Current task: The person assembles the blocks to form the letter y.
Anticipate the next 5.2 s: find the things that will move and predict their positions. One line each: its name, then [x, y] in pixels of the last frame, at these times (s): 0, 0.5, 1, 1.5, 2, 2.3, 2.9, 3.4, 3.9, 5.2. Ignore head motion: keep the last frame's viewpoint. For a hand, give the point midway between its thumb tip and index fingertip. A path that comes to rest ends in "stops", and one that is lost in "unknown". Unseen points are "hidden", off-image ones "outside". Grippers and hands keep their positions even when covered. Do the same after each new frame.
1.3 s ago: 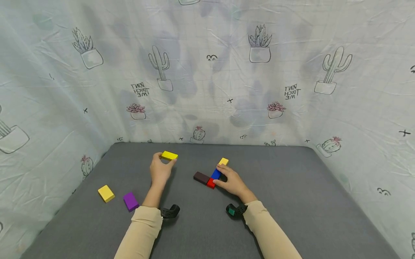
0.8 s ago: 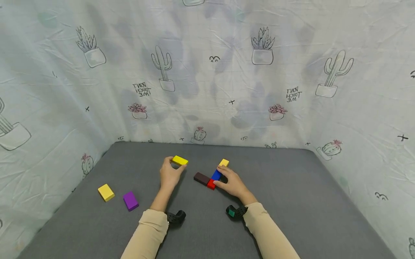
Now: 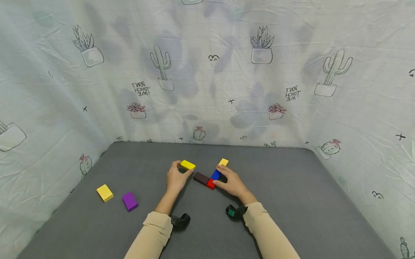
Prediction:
left hand: [184, 167] [186, 168] [186, 171] [186, 171] [186, 172] [185, 171] [183, 172] [173, 177] [143, 182] [126, 200]

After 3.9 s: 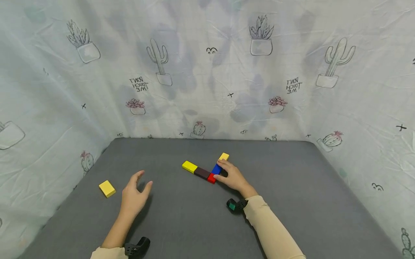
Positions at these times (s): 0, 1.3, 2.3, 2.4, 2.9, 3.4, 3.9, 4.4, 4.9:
purple block: hidden [131, 195] [133, 191] [132, 190] [143, 190] [150, 191] [162, 193] [172, 193] [190, 190]
left hand: [144, 178] [128, 196] [128, 192] [128, 191] [139, 191] [147, 191] [159, 193] [169, 194] [187, 189]

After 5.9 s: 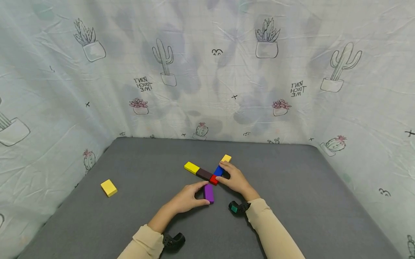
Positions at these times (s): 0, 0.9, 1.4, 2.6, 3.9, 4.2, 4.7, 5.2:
left hand: [208, 193] [206, 191] [205, 189] [204, 189] [129, 168] [105, 170] [91, 181] [99, 187]
right hand: [216, 172] [216, 172] [215, 171] [212, 179] stops

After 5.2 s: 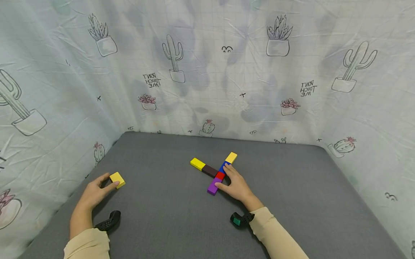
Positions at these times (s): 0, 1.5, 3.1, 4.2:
pale yellow block: [117, 180] [119, 178] [166, 164] [201, 185]
left hand: [108, 179] [113, 180] [161, 164] [197, 184]

